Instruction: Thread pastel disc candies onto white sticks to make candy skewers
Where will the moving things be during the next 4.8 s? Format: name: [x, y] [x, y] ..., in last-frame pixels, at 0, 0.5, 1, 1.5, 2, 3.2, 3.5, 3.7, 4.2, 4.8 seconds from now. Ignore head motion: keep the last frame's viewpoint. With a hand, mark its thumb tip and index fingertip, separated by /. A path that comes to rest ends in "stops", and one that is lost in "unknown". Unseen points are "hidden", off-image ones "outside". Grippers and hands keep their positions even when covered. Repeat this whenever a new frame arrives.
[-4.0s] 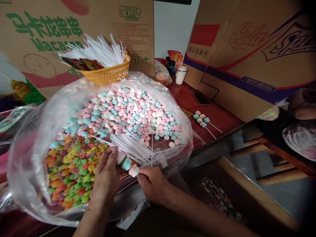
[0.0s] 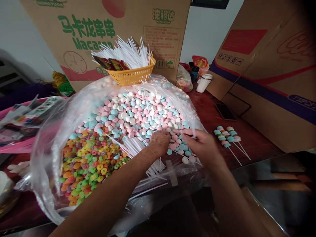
white skewer stick: hidden [152, 151] [154, 154] [157, 164] [158, 167] [162, 225] [154, 218] [142, 191] [149, 184] [149, 182]
pink and blue disc candy pair: hidden [144, 161] [139, 164] [142, 166] [129, 165] [125, 169] [126, 167] [126, 168] [128, 169] [135, 175]
left hand: [166, 146]/[169, 144] [142, 157]/[141, 151] [134, 164]/[136, 162] [143, 173]/[143, 163] [133, 168]/[130, 162] [126, 171]/[125, 164] [128, 171]/[124, 160] [129, 173]/[127, 164] [132, 172]/[130, 163] [135, 183]/[139, 171]

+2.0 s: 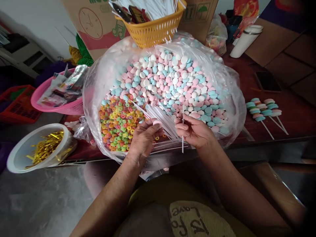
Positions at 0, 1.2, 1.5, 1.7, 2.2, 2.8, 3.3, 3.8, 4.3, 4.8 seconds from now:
white skewer stick: [183, 128] [192, 164] [183, 160] [171, 143] [175, 141] [174, 141] [176, 145] [174, 142] [164, 148] [164, 147]
pink and blue disc candy pair: [157, 124] [154, 125] [155, 124] [155, 124] [157, 127] [162, 133] [171, 142] [174, 142] [167, 150] [166, 149]
left hand: [161, 125]/[158, 122] [156, 126]/[154, 122] [158, 126]/[153, 120] [159, 127]/[156, 122] [161, 128]/[157, 123] [162, 139]/[165, 130] [171, 145]/[175, 136] [141, 140]/[144, 139] [142, 136]/[142, 137] [144, 136]/[141, 137]
right hand: [181, 114]/[182, 117] [189, 177]/[169, 154] [177, 173]/[166, 152] [182, 158]/[164, 146] [185, 151]/[172, 140] [183, 150]/[175, 142] [180, 148]/[179, 154] [180, 146]/[181, 151] [173, 153]/[169, 157] [172, 152]/[168, 156]

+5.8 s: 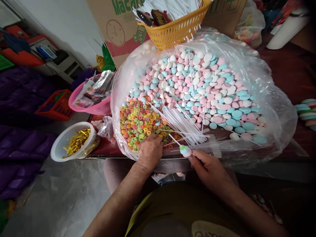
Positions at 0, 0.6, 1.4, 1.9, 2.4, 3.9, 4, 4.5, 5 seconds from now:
white skewer stick: [184, 149] [181, 154] [209, 132] [217, 114] [220, 119] [191, 151] [191, 151] [182, 151] [184, 150]
pink and blue disc candy pair: [186, 151] [183, 157] [212, 134] [219, 116] [219, 122] [193, 154] [193, 154] [184, 154] [185, 152]
green ring candy: [182, 148] [179, 152] [208, 130] [215, 113] [221, 115] [188, 147] [188, 146] [180, 146] [182, 145]
pink and blue disc candy pair: hidden hidden hidden hidden [205, 128] [174, 130] [176, 129] [172, 135] [182, 139]
left hand: [160, 144]/[161, 144] [165, 138]/[161, 137] [198, 138]/[198, 128] [211, 128]/[213, 126] [206, 130]/[200, 126] [174, 134]/[171, 124] [174, 136]/[175, 126] [171, 139]/[172, 132] [177, 127]/[184, 131]
right hand: [191, 156]/[196, 167] [190, 160]/[194, 169] [214, 140]/[211, 144] [223, 120]/[224, 124] [209, 128]/[207, 129] [198, 160]/[204, 176] [197, 161]/[203, 176] [186, 159]/[190, 173] [189, 158]/[192, 169]

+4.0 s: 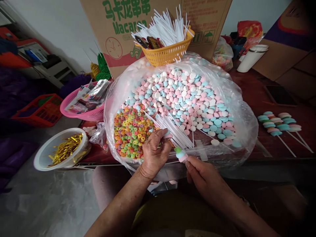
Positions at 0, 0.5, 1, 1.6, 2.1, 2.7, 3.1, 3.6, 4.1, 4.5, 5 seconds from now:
white skewer stick: [181, 154] [173, 155] [175, 153] [186, 153] [176, 155] [176, 152] [166, 150] [169, 151] [166, 150] [166, 151] [168, 151]
pink and blue disc candy pair: [182, 157] [175, 157] [175, 156] [189, 156] [179, 159] [180, 157] [170, 154] [173, 155] [170, 154] [170, 155] [173, 157]
green ring candy: [178, 150] [171, 150] [173, 149] [186, 153] [176, 155] [176, 153] [167, 150] stops
pink and blue disc candy pair: [167, 135] [164, 140] [173, 144] [183, 150] [173, 151] [173, 149] [163, 146] [165, 148] [162, 146] [162, 147] [164, 148]
yellow ring candy: hidden hidden hidden hidden hidden hidden [150, 137] [154, 140] [158, 143] stops
left hand: [166, 141]/[167, 132] [163, 144]/[165, 138] [169, 132]/[175, 137] [151, 143]/[152, 144] [155, 142]/[155, 145] [154, 143]/[155, 145] [149, 136]/[145, 135] [154, 141]/[153, 139] [147, 135]/[144, 134] [148, 137]/[147, 135] [150, 139]/[150, 134]
right hand: [186, 162]/[191, 177] [177, 162]/[180, 175] [179, 160]/[182, 171] [193, 161]/[199, 172] [183, 164]/[187, 173] [184, 162]/[189, 172] [175, 159]/[179, 168] [177, 159]/[179, 167] [174, 159]/[180, 169] [176, 160]/[180, 170] [177, 161]/[180, 170]

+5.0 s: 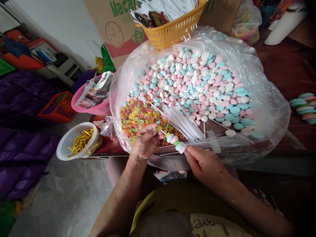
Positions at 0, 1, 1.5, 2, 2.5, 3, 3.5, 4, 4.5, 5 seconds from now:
white skewer stick: [176, 143] [190, 135] [195, 111] [201, 107] [191, 113] [190, 139] [184, 140] [167, 138] [170, 140] [302, 108]
pink and blue disc candy pair: [182, 148] [200, 139] [209, 112] [214, 113] [194, 123] [196, 149] [187, 152] [179, 146] [182, 144] hidden
green ring candy: [177, 144] [196, 135] [205, 110] [214, 106] [190, 116] [191, 144] [185, 147] [175, 142] hidden hidden
pink and blue disc candy pair: [173, 140] [193, 131] [201, 107] [213, 98] [188, 109] [186, 138] [183, 142] [172, 138] hidden hidden
yellow ring candy: [168, 136] [189, 126] [196, 105] [213, 89] [185, 101] [180, 134] [180, 138] [168, 134] hidden hidden
pink and white disc candy pair: hidden hidden hidden [199, 120] [172, 124] [170, 127] [175, 133] [166, 130] hidden hidden
left hand: [157, 131]/[157, 126] [190, 128]/[184, 116] [203, 122]/[203, 121] [197, 118]/[194, 117] [178, 129]/[177, 122] [171, 132]/[172, 122] [172, 138]/[176, 127] [168, 119]/[172, 125] [179, 121]/[181, 128] [180, 135]/[180, 136]
right hand: [187, 153]/[190, 162] [205, 145]/[206, 153] [213, 114]/[210, 115] [206, 120]/[207, 124] [191, 135]/[192, 142] [201, 153]/[208, 164] [196, 159]/[192, 164] [186, 153]/[182, 157] [188, 153]/[185, 151] [262, 110]/[259, 119]

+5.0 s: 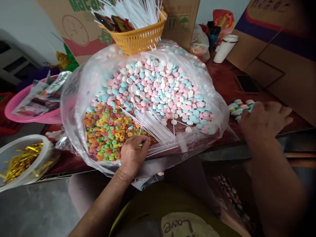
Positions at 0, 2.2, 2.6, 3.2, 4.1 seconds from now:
black smartphone: [247, 84] [225, 70] [223, 76] stops
white skewer stick: hidden hidden [129, 109] [127, 147] [172, 139]
right hand: [210, 113]/[209, 120] [222, 73]/[238, 65] [197, 109]/[188, 103] [137, 153]/[131, 149] [183, 141]/[173, 134]

